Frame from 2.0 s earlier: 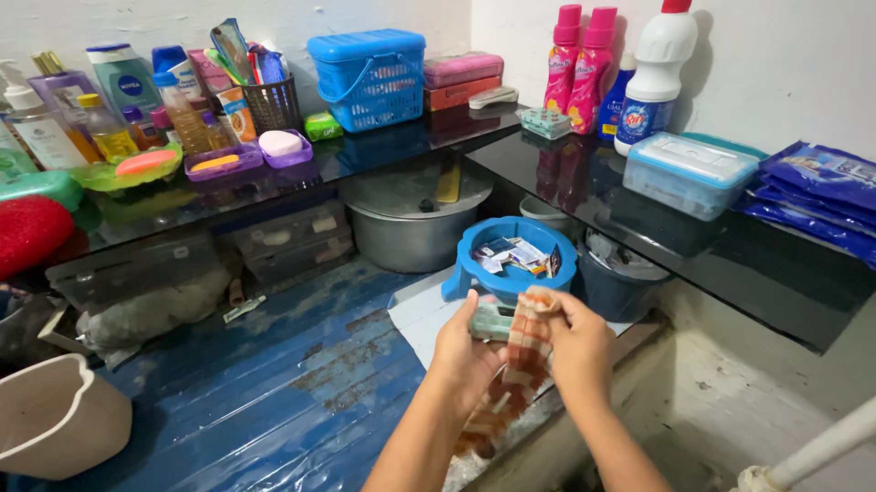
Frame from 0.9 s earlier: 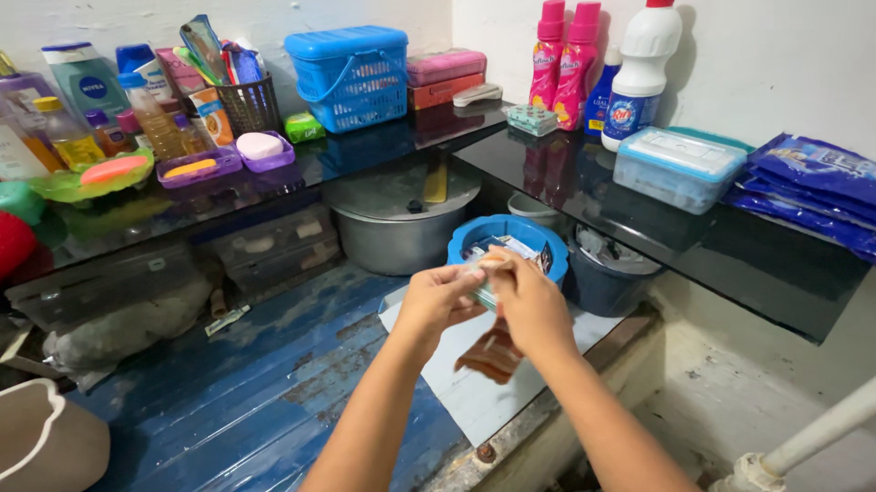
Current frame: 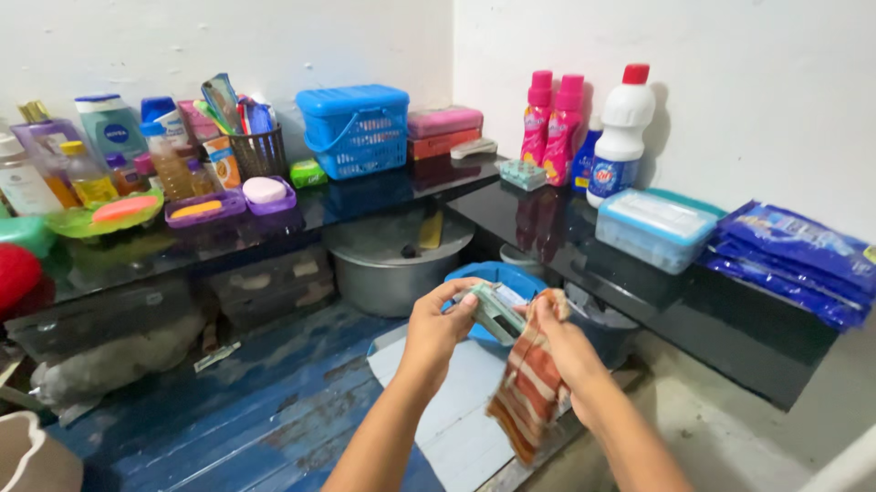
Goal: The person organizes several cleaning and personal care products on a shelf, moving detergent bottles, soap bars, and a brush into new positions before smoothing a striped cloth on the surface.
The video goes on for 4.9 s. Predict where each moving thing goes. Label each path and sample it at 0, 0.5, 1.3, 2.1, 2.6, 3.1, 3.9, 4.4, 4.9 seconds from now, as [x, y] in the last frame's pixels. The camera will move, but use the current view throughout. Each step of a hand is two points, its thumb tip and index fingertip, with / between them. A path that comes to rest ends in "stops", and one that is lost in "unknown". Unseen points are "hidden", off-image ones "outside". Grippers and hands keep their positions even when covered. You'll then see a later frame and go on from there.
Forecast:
orange striped cloth: [530, 380] [565, 361] [577, 285] [482, 212] [574, 254] [697, 314] [530, 264] [546, 262] [546, 262]
green patterned wrapped soap bar: [493, 313] [526, 306] [483, 229] [469, 228] [527, 262] [560, 283] [463, 197] [493, 183] [507, 147]
left hand: [475, 296]/[485, 289] [499, 291]/[502, 277] [471, 231]/[474, 221] [454, 238]/[452, 228] [502, 254]/[498, 250] [528, 268]/[522, 257] [464, 206]/[450, 191] [500, 193]/[493, 184] [502, 172]/[499, 151]
right hand: [544, 305]/[515, 318] [586, 293]/[568, 255] [554, 284]/[585, 244] [493, 246]/[478, 213] [584, 281]/[583, 264] [737, 267]/[724, 291] [516, 217]/[525, 214] [496, 222]/[521, 196] [510, 173]/[529, 147]

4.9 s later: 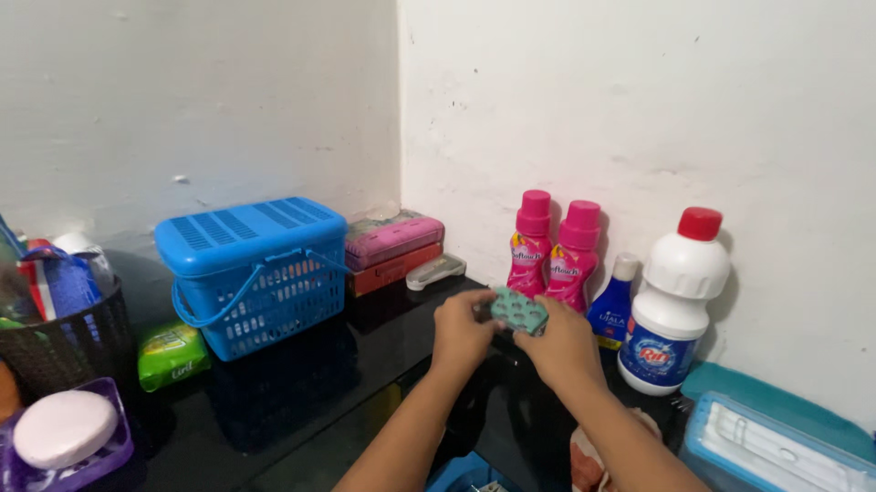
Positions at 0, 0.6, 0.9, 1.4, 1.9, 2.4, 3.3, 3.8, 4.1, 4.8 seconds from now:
orange striped cloth: [591, 462] [591, 462] [591, 462] [591, 462] [591, 462] outside outside stops
clear box with blue-rimmed lid: [773, 454] [773, 454] [773, 454] [773, 454] [773, 454] [773, 454] [748, 491] [756, 488] [788, 464] [824, 424]
teal scrub brush: [780, 407] [780, 407] [780, 407] [780, 407] [780, 407] [780, 407] [729, 397] [807, 358] outside outside
left hand: [500, 324]/[492, 294] [506, 335]/[491, 299] [505, 336]/[488, 303] [501, 320]/[485, 296] [557, 348]/[548, 323] [642, 464]/[633, 426] outside/[722, 469] outside/[732, 454] [747, 485]/[763, 434] [754, 422]/[783, 392]
right hand: [516, 333]/[536, 293] [522, 337]/[531, 319] [526, 339]/[535, 321] [531, 356]/[546, 321] [562, 363]/[561, 341] outside/[686, 482] [775, 435]/[770, 405] [837, 372]/[827, 349] outside outside

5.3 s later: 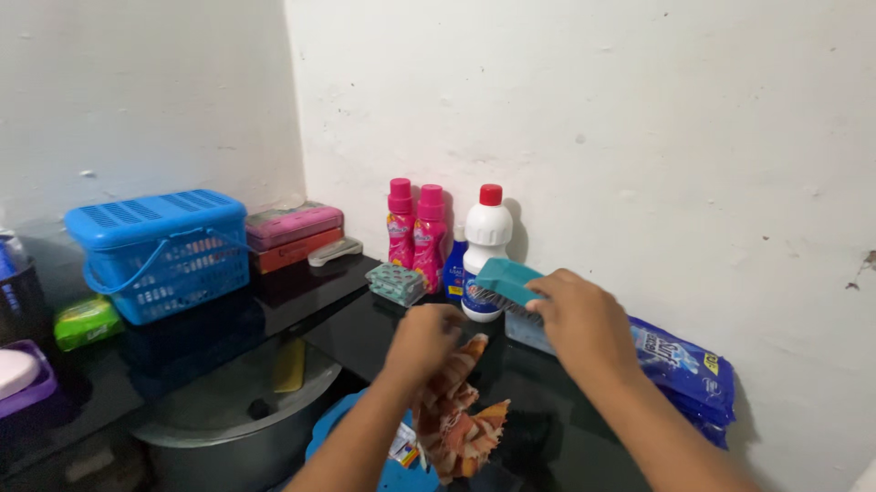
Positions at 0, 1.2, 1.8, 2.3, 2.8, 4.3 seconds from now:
orange striped cloth: [456, 417] [424, 437] [445, 435] outside [677, 485] [371, 369]
teal scrub brush: [512, 284] [504, 347] [529, 349] stops
left hand: [455, 330]/[462, 318] [406, 383]/[406, 366] [434, 338]/[436, 325] [560, 422]/[549, 412] [458, 437]/[465, 422] [302, 370]/[323, 324]
right hand: [532, 301]/[531, 287] [529, 357]/[521, 347] [450, 395]/[456, 347] [628, 367]/[629, 360] [601, 455]/[595, 410] [345, 397]/[336, 376]

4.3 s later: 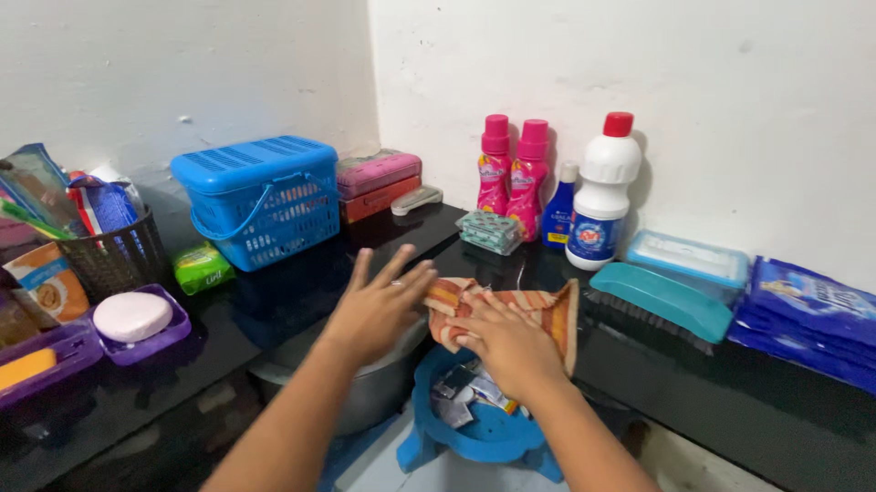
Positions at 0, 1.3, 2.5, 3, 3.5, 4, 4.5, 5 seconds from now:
orange striped cloth: [513, 314] [725, 426] [541, 310] [461, 274] [480, 306] [628, 428] outside outside
left hand: [414, 317]/[433, 270] [666, 356]/[705, 308] [385, 307]/[382, 261] [386, 315]/[376, 267] [387, 322]/[379, 265] [522, 380]/[513, 341] outside outside
right hand: [463, 345]/[448, 324] [741, 412]/[734, 367] [493, 311]/[502, 292] [415, 278]/[429, 260] [449, 323]/[439, 308] [599, 418]/[586, 398] outside/[341, 464] outside

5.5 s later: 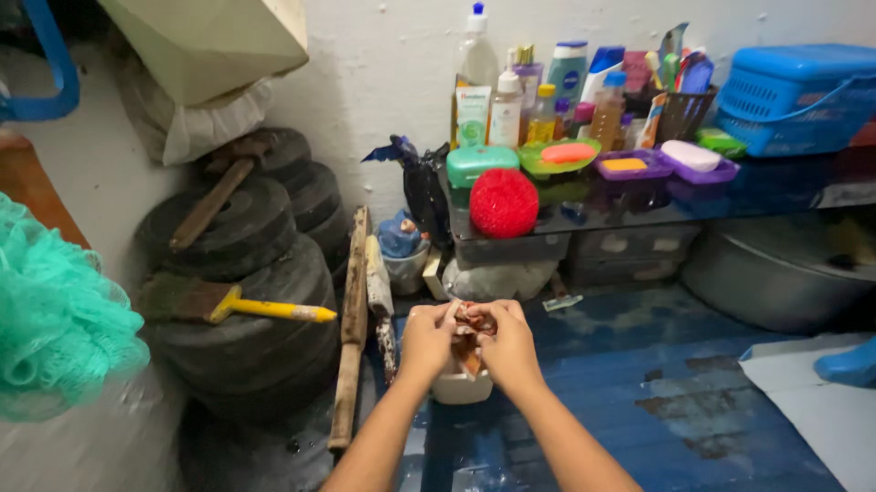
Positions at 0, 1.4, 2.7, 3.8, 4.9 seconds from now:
orange striped cloth: [468, 339] [507, 364] hidden hidden hidden
left hand: [451, 317]/[456, 303] outside outside outside outside
right hand: [481, 339]/[472, 315] outside outside outside outside

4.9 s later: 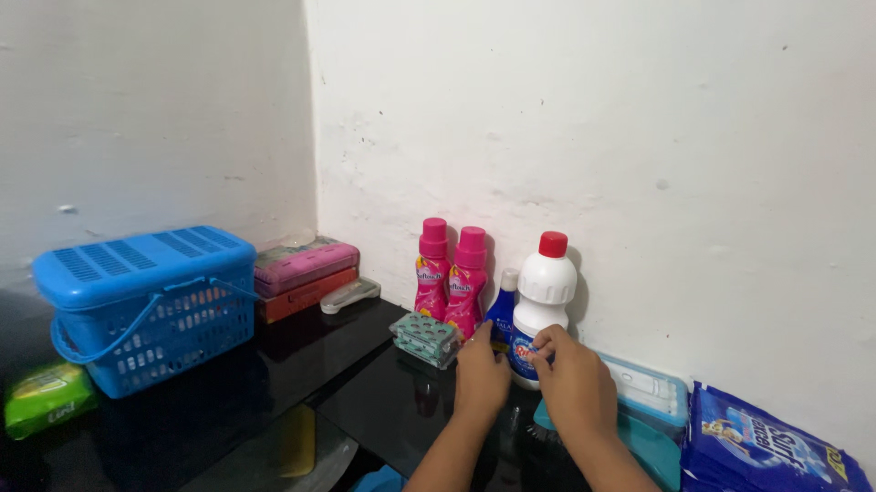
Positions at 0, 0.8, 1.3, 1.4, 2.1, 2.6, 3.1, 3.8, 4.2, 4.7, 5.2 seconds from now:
teal scrub brush: [641, 444] [641, 444] [572, 426] [586, 434] [602, 440] stops
left hand: [499, 353]/[485, 317] [477, 359]/[468, 326] [529, 432]/[525, 393] [552, 447]/[546, 402] outside/[626, 444] outside/[671, 474] outside [445, 433]/[435, 378] [425, 394]/[385, 328] [422, 393]/[386, 327] [416, 388]/[390, 328]
right hand: [531, 360]/[541, 348] [518, 377]/[518, 355] [579, 452]/[576, 418] [608, 474]/[612, 433] outside/[707, 452] outside/[706, 446] outside/[642, 465] [472, 430]/[466, 382] [421, 393]/[461, 353] [417, 389]/[443, 355] [415, 383]/[446, 343]

